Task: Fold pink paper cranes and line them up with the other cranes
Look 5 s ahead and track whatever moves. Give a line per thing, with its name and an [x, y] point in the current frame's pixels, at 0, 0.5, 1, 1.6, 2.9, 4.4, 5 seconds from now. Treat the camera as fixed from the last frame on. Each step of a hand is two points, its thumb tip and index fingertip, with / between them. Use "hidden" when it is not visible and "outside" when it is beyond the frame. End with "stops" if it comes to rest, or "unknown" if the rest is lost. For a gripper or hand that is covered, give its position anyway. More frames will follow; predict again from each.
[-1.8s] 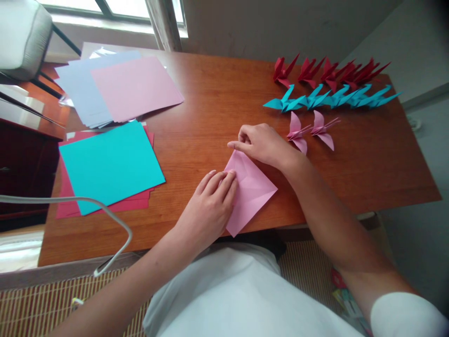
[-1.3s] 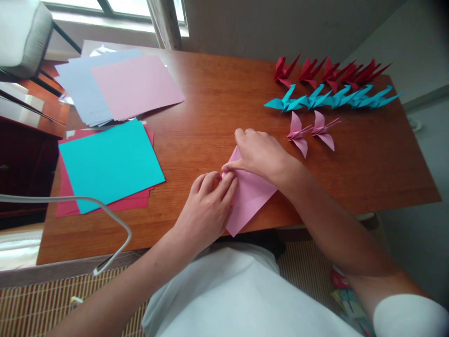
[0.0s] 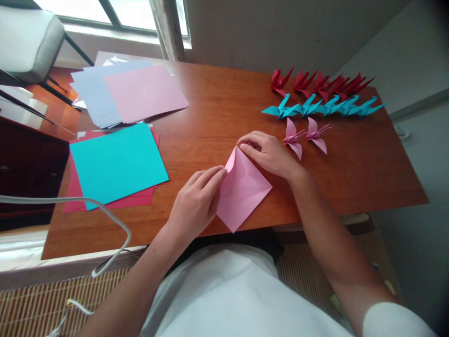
pink origami paper square: [239, 189] [226, 198] [229, 195] [229, 192] [222, 196] [225, 195] [229, 196]
left hand: [217, 187]/[229, 172] [204, 171]/[197, 145] [213, 185]/[216, 170] [218, 181]/[211, 162] [215, 179]/[207, 157] [224, 199]/[223, 177] [224, 198]/[224, 178]
right hand: [243, 145]/[238, 148] [244, 168]/[246, 168] [249, 168]/[252, 172] [249, 179]/[245, 178] [239, 192]/[227, 186] [238, 197]/[226, 190] [242, 188]/[229, 176]

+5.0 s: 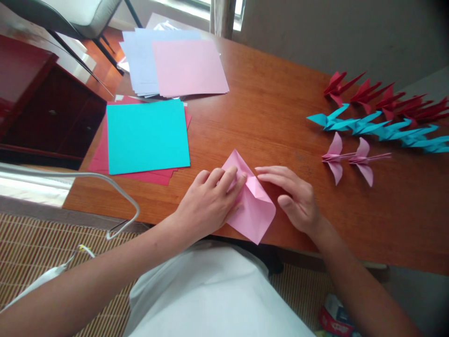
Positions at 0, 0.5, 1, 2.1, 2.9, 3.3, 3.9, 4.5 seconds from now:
right hand: [267, 198]/[255, 180] [239, 153]/[243, 156] [236, 145]/[242, 149] [248, 167]/[256, 168] [243, 158]/[254, 156] [252, 174]/[262, 167] [231, 141]/[244, 143] [255, 175]/[262, 168]

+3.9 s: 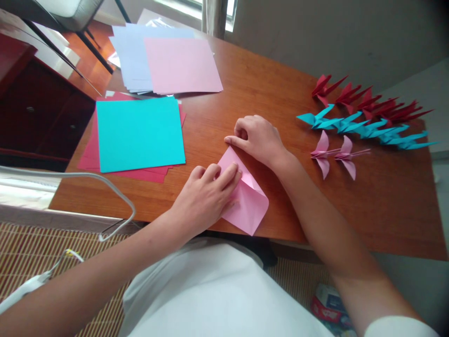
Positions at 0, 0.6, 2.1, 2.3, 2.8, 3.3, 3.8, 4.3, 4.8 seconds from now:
left hand: [235, 196]/[241, 174] [236, 197]/[240, 173] [219, 174]/[221, 146] [217, 170]/[223, 147] [225, 165]/[220, 157] [221, 188]/[237, 169] [221, 195]/[239, 177] [226, 199]/[242, 181] [226, 200]/[240, 182]
right hand: [226, 139]/[238, 141] [250, 172]/[257, 165] [262, 177]/[261, 167] [254, 180]/[243, 167] [238, 181]/[239, 161] [239, 173]/[245, 151] [242, 176]/[238, 156] stops

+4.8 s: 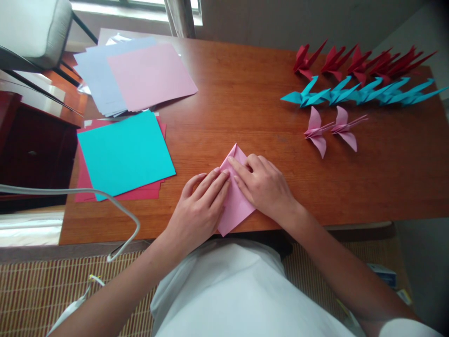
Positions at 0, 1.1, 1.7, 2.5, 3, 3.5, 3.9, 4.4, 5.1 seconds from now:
right hand: [236, 176]/[228, 158] [236, 175]/[228, 157] [234, 168]/[231, 148] [233, 166]/[233, 146] [233, 166]/[233, 145] [222, 164]/[235, 145] [222, 164]/[235, 145] [221, 164]/[234, 146] [230, 148]/[240, 130]

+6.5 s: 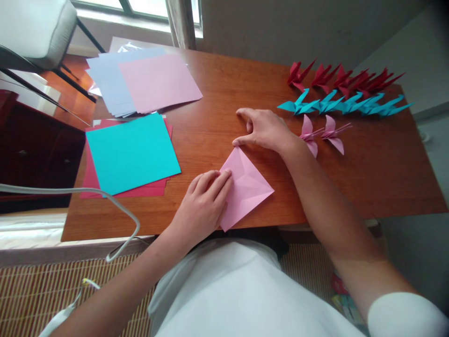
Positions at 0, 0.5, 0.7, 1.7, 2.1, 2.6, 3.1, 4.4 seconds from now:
pink origami paper square: [240, 189] [237, 190] [228, 201] [240, 191] [238, 191] [235, 192] stops
left hand: [225, 199]/[235, 179] [214, 192]/[224, 176] [207, 180]/[209, 168] [226, 181]/[225, 162] [229, 182]/[221, 153] stops
right hand: [236, 140]/[238, 121] [243, 151]/[241, 143] [247, 165]/[246, 149] [255, 175]/[259, 173] [259, 179]/[256, 178] [255, 184]/[240, 177] [251, 189]/[237, 184] [249, 190]/[236, 186]

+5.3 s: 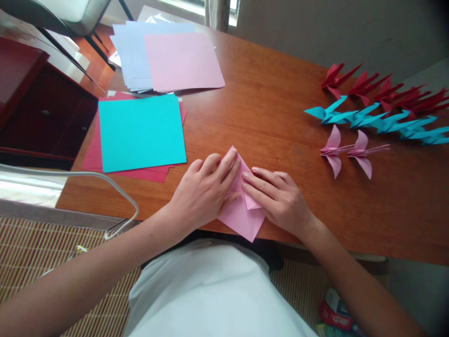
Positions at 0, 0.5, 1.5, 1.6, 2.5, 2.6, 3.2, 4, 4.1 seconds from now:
left hand: [237, 190]/[241, 162] [237, 191]/[239, 161] [233, 199]/[241, 173] stops
right hand: [254, 196]/[241, 188] [254, 196]/[242, 187] [252, 172]/[250, 167] [247, 170]/[248, 168] [228, 140]/[236, 143] [226, 138]/[236, 141] [243, 156]/[252, 156] [239, 151]/[247, 152] [234, 145]/[244, 147]

